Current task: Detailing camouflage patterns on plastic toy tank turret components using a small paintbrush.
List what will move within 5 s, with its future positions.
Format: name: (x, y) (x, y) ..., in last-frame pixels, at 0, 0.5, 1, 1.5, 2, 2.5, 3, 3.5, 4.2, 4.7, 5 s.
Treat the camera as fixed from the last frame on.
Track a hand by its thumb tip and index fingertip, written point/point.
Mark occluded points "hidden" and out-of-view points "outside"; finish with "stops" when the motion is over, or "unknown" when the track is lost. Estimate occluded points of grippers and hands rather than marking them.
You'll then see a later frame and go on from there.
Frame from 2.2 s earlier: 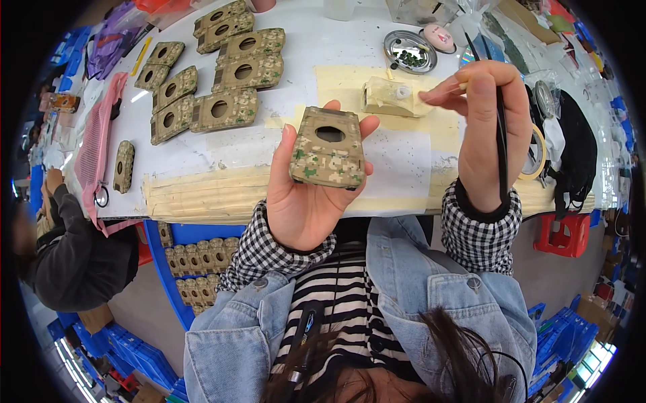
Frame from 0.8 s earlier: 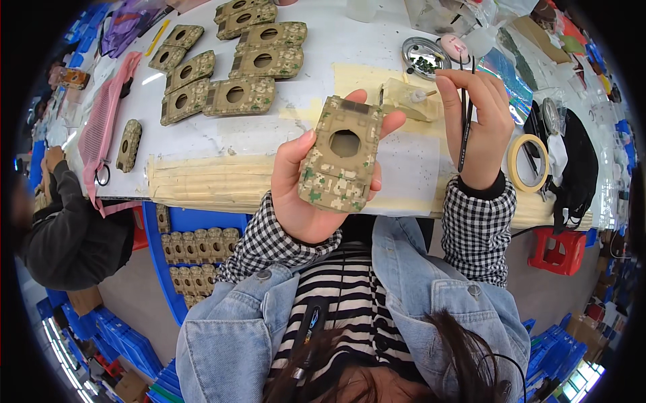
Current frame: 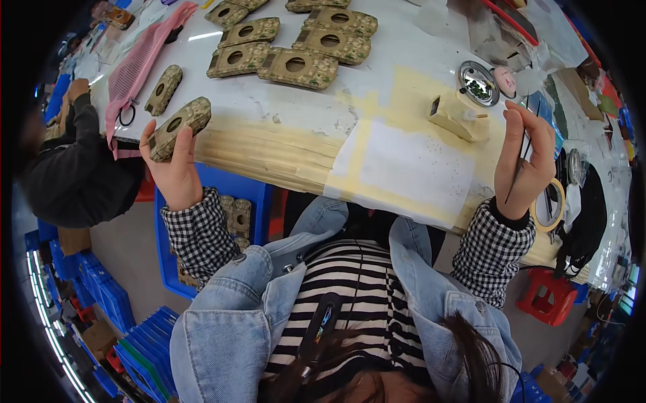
camouflage toy tank hull: (180, 129) (173, 114) (187, 100) (187, 100) (187, 100) (187, 100) (187, 100) (187, 100) (174, 109) (160, 187) (176, 170)
black tweezers: (522, 151) (522, 153) (530, 154) (535, 162) (533, 158) (531, 159) (533, 162) (531, 158) (536, 165) (538, 170) (533, 168)
left hand: (181, 132)/(161, 118) (185, 112)/(148, 118) outside outside outside outside outside unknown
right hand: (514, 114)/(514, 108) (516, 114)/(514, 109) (522, 114)/(524, 114) (531, 124)/(530, 118) (528, 122)/(527, 118) (527, 121)/(526, 116) (529, 123)/(528, 117) (529, 122)/(526, 116) (533, 122)/(529, 115) (537, 123)/(532, 114) (528, 120)/(525, 113)

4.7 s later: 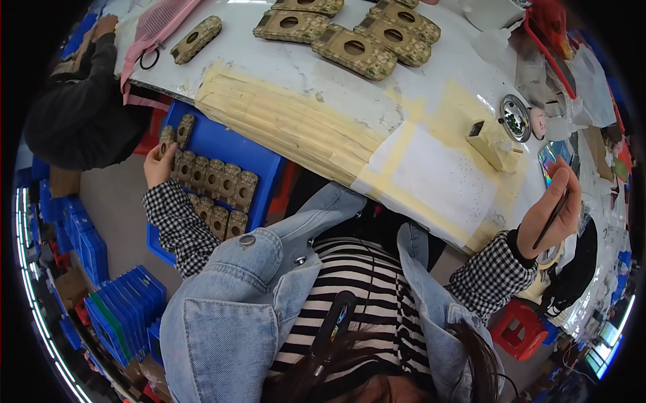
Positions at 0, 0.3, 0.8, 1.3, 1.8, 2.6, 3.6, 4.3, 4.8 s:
camouflage toy tank hull: (167, 140) (186, 126) stops
camouflage toy tank hull: (196, 39) (196, 39) (196, 39) (214, 37) (293, 72) (419, 70) (406, 72) (353, 59) (315, 90)
black tweezers: (553, 214) (549, 210) (551, 217) (552, 220) (554, 214) (566, 230) (563, 225) (568, 252) (560, 302)
left hand: (173, 142)/(162, 143) (205, 139)/(189, 135) (158, 91)/(138, 98) (214, 64)/(229, 17) (262, 103)/(322, 59) (399, 96)/(403, 44) (396, 86)/(387, 26) (333, 70)/(337, 20) (312, 112)/(299, 49)
right hand: (563, 172)/(560, 162) (557, 167)/(555, 159) (556, 174)/(556, 165) (560, 179)/(557, 170) (559, 177)/(556, 168) (581, 201)/(574, 196) (576, 202)/(563, 189) (586, 241)/(573, 200) (577, 278)/(578, 261)

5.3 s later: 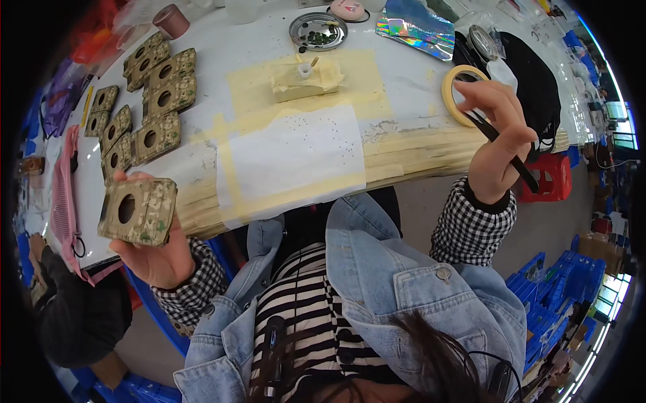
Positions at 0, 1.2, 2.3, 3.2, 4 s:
camouflage toy tank hull: (137, 211) (267, 151) (275, 153) (227, 169) (217, 168)
black tweezers: (497, 139) (376, 78) (359, 128) (390, 88) (377, 105)
small wooden glue applicator stick: (314, 62) (311, 62) (299, 128) (308, 69) (308, 69)
left hand: (111, 239)/(118, 179) (215, 146)/(274, 112) (229, 146)/(268, 113) (167, 184)/(233, 122) (161, 185)/(223, 123)
right hand: (532, 129)/(463, 89) (332, 60)/(339, 50) (305, 129)/(310, 119) (345, 55)/(343, 33) (343, 113)/(333, 110)

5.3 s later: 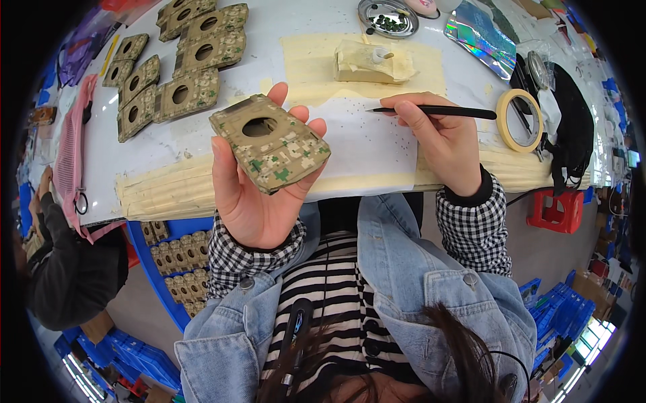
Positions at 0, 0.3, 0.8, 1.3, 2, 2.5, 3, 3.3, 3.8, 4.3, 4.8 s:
camouflage toy tank hull: hidden hidden (270, 142) (288, 138) (311, 140) (308, 139) (304, 139) (302, 138) (293, 206) (298, 224) (295, 216)
black tweezers: (437, 110) (437, 110) (437, 110) (476, 109) (468, 114) (464, 107) (459, 105) (456, 103) (467, 72) (455, 63) (460, 65)
right hand: (401, 107)/(388, 104) (402, 107)/(390, 103) (403, 106)/(389, 103) (440, 103)/(418, 97) (385, 141)/(354, 142) (374, 129)/(347, 131) unknown

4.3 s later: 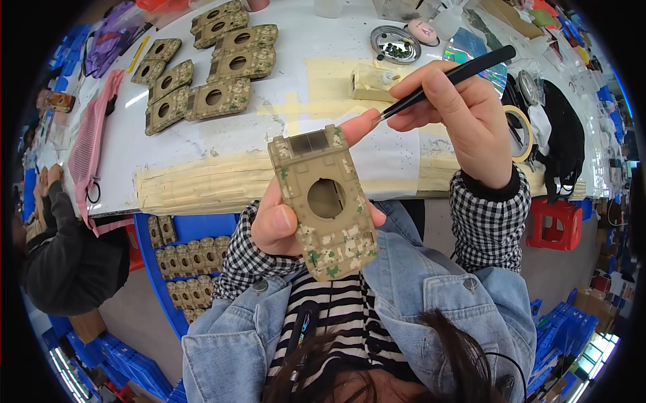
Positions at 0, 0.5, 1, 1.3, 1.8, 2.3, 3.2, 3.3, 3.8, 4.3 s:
camouflage toy tank hull: (323, 203) (321, 196) (325, 199) (330, 196) (327, 192) (332, 196) (332, 195) (330, 192) (325, 150) (323, 149)
black tweezers: (446, 80) (450, 81) (451, 87) (452, 89) (459, 112) (449, 108) (444, 105) (444, 105) (455, 161) (448, 161)
left hand: (267, 213)/(351, 117) (255, 205)/(343, 111) (267, 214)/(349, 115) (293, 204)/(348, 113) (291, 203)/(349, 110) (303, 223)/(355, 115) (305, 217)/(350, 114) (303, 213)/(350, 112) (275, 136)/(324, 104) (277, 137)/(320, 109)
right hand: (436, 69)/(398, 94) (438, 74)/(403, 88) (437, 78)/(401, 90) (442, 78)/(401, 90) (452, 98)/(412, 95) (450, 93)/(402, 96) (445, 89)/(397, 95) (446, 90)/(398, 94) (433, 158)/(399, 146) (402, 161)/(381, 150)

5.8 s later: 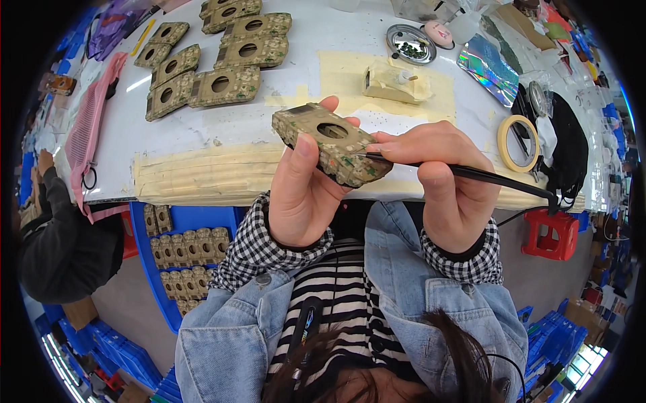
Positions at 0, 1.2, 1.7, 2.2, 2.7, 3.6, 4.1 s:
camouflage toy tank hull: (332, 144) (329, 141) (330, 137) (344, 141) (346, 142) (338, 143) (325, 146)
black tweezers: (460, 170) (474, 122) (455, 107) (450, 136) (442, 135) (464, 99) (479, 151)
small wooden glue applicator stick: (413, 78) (413, 78) (419, 75) (394, 123) (387, 121) (418, 73) (418, 73)
left hand: (285, 129)/(329, 103) (266, 126)/(344, 104) (276, 121)/(346, 102) (284, 122)/(355, 102) (285, 122)/(357, 102) (284, 123)/(353, 107) (264, 126)/(346, 105)
right hand: (406, 170)/(393, 149) (447, 88)/(449, 84) (429, 79)/(438, 73) (402, 122)/(401, 108) (394, 121)/(393, 112) (438, 63)/(447, 63) (463, 130)/(467, 106)

